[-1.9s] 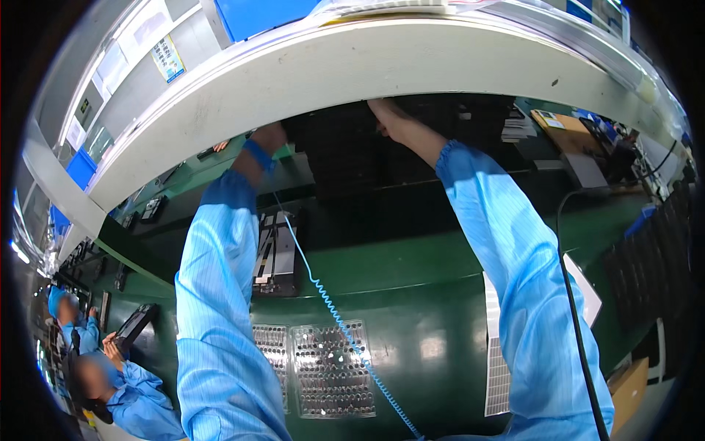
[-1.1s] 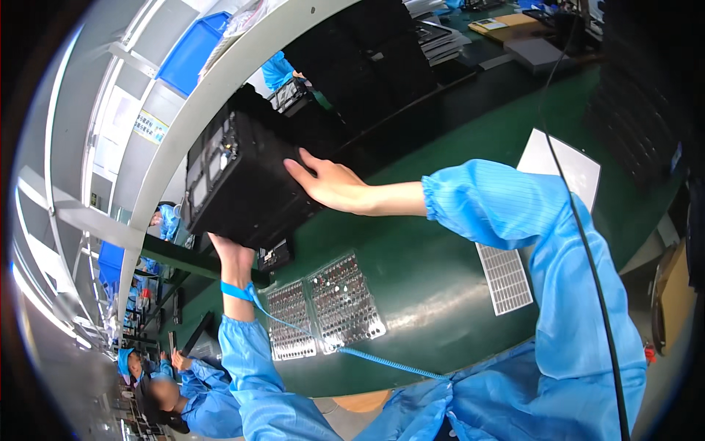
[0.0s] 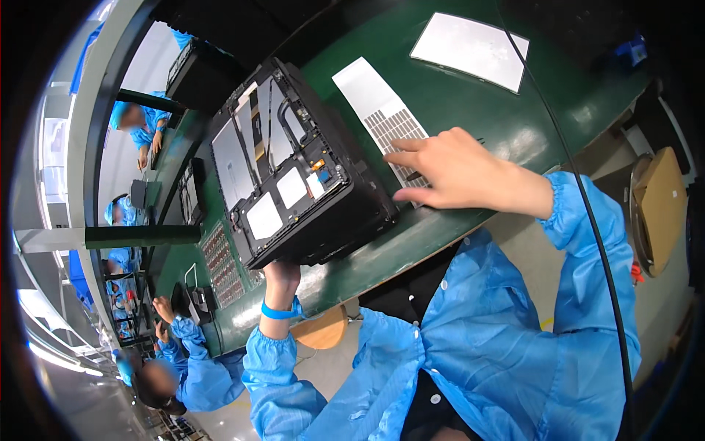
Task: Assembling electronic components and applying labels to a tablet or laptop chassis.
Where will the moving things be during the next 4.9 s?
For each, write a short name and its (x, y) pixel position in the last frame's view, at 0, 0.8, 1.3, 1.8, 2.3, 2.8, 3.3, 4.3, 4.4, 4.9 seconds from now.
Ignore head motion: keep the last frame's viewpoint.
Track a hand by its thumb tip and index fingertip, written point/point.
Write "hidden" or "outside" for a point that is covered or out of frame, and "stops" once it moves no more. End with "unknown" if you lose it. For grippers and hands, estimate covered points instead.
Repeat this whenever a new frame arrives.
stack of black tablet chassis: (319, 182) (291, 194) (305, 158) (313, 138) (317, 136) (300, 191) (295, 181) stops
tablet chassis with silver panel: (273, 160) (244, 173) (266, 123) (279, 101) (283, 109) (256, 178) stops
black tweezers: hidden (407, 253) (415, 202) (421, 153) (414, 173) (406, 193) (477, 166) (405, 96) (404, 97) (404, 102)
left hand: (255, 232)/(273, 219) (266, 249)/(279, 215) (273, 232)/(302, 196) (221, 160)/(242, 148) (338, 208)/(339, 184) (283, 243)/(291, 217) (329, 260)/(304, 235) (421, 165)/(400, 134) stops
right hand: (399, 192)/(399, 160) (390, 244)/(370, 205) (368, 81)/(357, 75) (413, 161)/(402, 154) (402, 79)/(397, 80) (405, 204)/(378, 181) (473, 167)/(444, 141) (389, 109)/(390, 107) (390, 110)/(390, 109) (390, 116)/(391, 117)

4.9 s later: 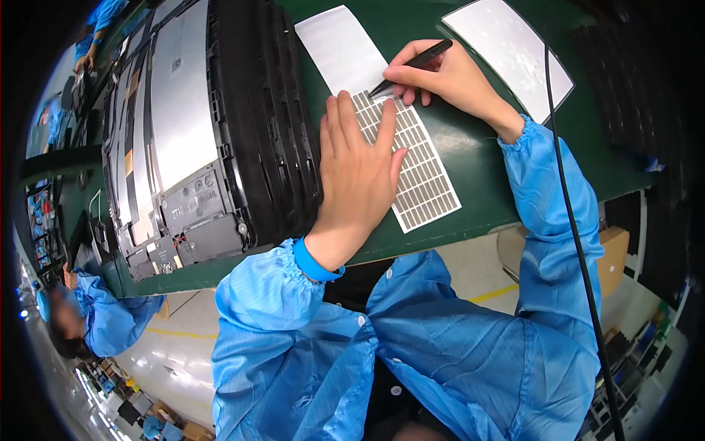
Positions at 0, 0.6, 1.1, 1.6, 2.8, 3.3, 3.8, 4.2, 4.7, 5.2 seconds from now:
black tweezers: (413, 66) (410, 62) (413, 66) (414, 63) outside outside outside (495, 30) (418, 69) (418, 75)
small gray adhesive strip: (367, 97) (367, 97) (367, 97) (366, 96) (125, 47) (130, 49) hidden hidden hidden hidden
left hand: (395, 144)/(389, 100) (394, 143)/(385, 101) (401, 147)/(388, 101) (412, 147)/(395, 99) (137, 66)/(121, 36) (146, 66)/(134, 38) (133, 71)/(148, 45) (94, 320)/(73, 323) (410, 174)/(403, 130) (410, 175)/(400, 132)
right hand: (388, 74)/(386, 74) (387, 70)/(388, 71) (390, 73)/(393, 76) (393, 70)/(395, 70) outside outside outside (445, 7)/(438, 8) (399, 70)/(398, 70) (398, 77)/(396, 76)

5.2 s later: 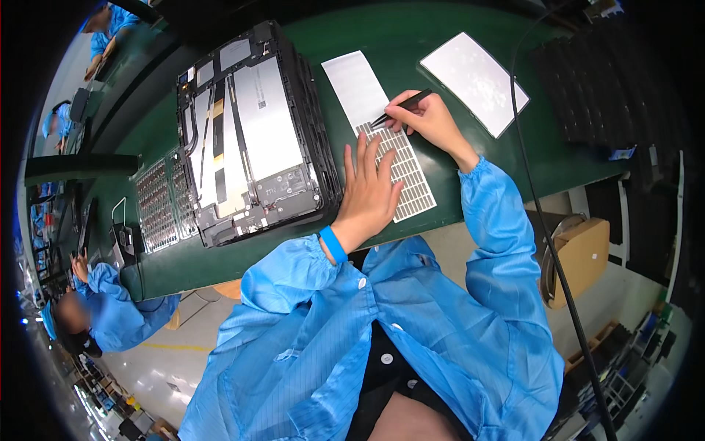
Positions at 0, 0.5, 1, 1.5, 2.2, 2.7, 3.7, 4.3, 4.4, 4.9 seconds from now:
black tweezers: (402, 107) (403, 106) (403, 103) (404, 62) (291, 5) (292, 7) (456, 92) (155, 131) (164, 136) (161, 154)
small gray adhesive strip: (368, 128) (368, 128) (373, 126) (351, 83) (252, 47) (250, 49) hidden hidden hidden hidden
tiny electronic component: hidden hidden hidden hidden hidden hidden (201, 160) (178, 160) (172, 157) (154, 170)
left hand: (399, 182)/(391, 151) (401, 181)/(393, 149) (405, 181)/(395, 150) (411, 222)/(424, 192) (225, 71)/(234, 53) (229, 70)/(244, 52) (201, 167)/(196, 163) (176, 162)/(178, 159) (168, 162)/(170, 157) (143, 172)/(141, 167)
right hand: (387, 110)/(386, 108) (390, 108)/(389, 106) (391, 106)/(391, 106) (391, 54)/(384, 61) (268, 4)/(277, 19) (267, 5)/(277, 20) (446, 80)/(436, 74) (163, 124)/(149, 135) (164, 143)/(163, 142) (152, 173)/(165, 172)

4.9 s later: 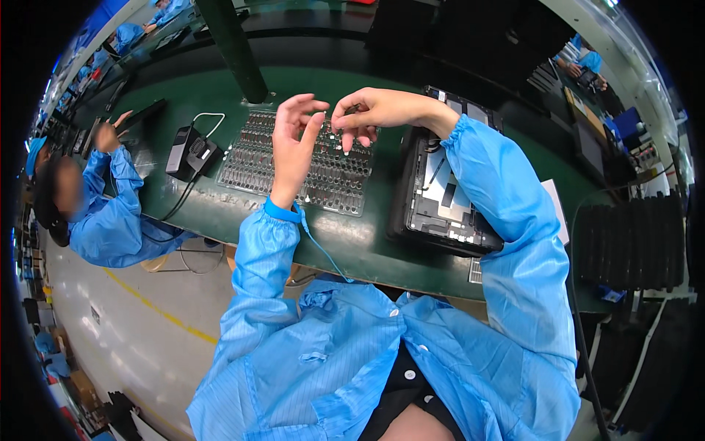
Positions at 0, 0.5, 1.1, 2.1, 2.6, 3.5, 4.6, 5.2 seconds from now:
black tweezers: (352, 116) (356, 108) (358, 99) (514, 134) (518, 133) (497, 126) (497, 133) (498, 132)
tiny electronic component: (332, 121) (331, 122) (337, 113) (488, 126) (503, 119) (484, 126) (479, 126) (476, 125)
left hand: (320, 112)/(318, 106) (327, 125)/(323, 118) (332, 128)/(329, 124) (395, 118)/(397, 117) (476, 131)/(494, 127) (483, 131)/(480, 122) (477, 125)/(476, 119) (474, 122)/(468, 116)
right hand: (334, 123)/(335, 132) (336, 121)/(338, 129) (341, 108)/(344, 115) (497, 133)/(494, 128) (507, 125)/(504, 119) (489, 131)/(489, 131) (481, 125)/(484, 123) (481, 123)/(488, 126)

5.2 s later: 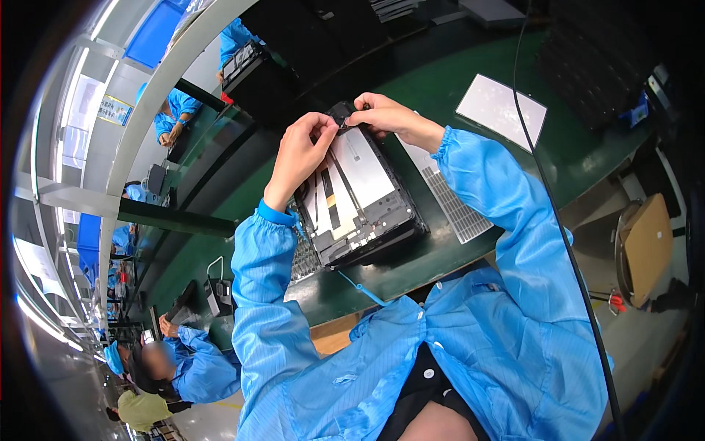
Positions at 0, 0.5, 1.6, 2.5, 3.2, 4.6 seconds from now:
tablet chassis with silver panel: (346, 187) (346, 187) (345, 181) (330, 107) (259, 169) (259, 169)
black tweezers: (367, 107) (363, 100) hidden hidden (413, 80) (442, 141)
left hand: (334, 127)/(329, 127) (335, 124)/(327, 126) (312, 194)/(282, 167) (347, 276)/(351, 271) (416, 295)/(426, 286) (473, 215)/(467, 197)
right hand: (345, 119)/(356, 112) (344, 121)/(350, 107) (370, 149)/(380, 130) (346, 92)/(350, 79) (400, 71)/(392, 78) (432, 146)/(433, 147)

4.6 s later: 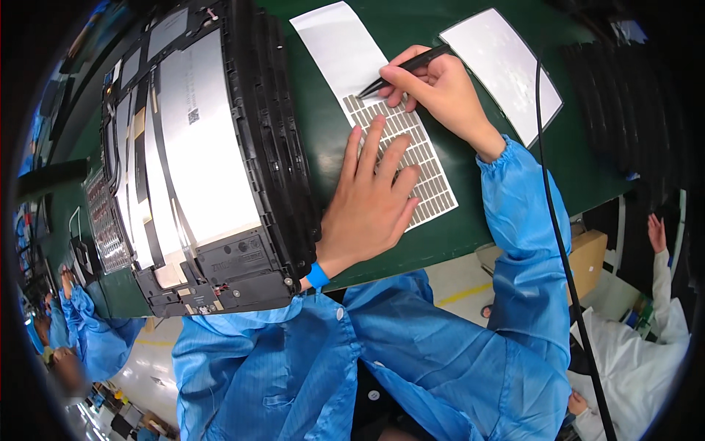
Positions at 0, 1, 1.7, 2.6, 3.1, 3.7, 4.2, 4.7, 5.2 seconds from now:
black tweezers: (404, 69) (436, 46) outside outside outside (415, 66) (408, 65) (405, 64) (413, 62)
small gray adhesive strip: (355, 103) (387, 72) (144, 56) (142, 57) hidden hidden hidden hidden hidden
left hand: (411, 199)/(411, 170) (426, 183)/(427, 152) (121, 83)/(116, 52) (122, 82)/(130, 63) (121, 91)/(144, 63) (380, 271)/(417, 245) (409, 184)/(415, 141) (409, 182)/(415, 140) (419, 182)/(415, 138)
right hand: (383, 72)/(382, 72) (426, 34)/(421, 40) (137, 1)/outside (143, 5)/outside outside (396, 60)/(394, 60) (390, 64)/(389, 67) (391, 65)/(389, 67) (397, 61)/(395, 63)

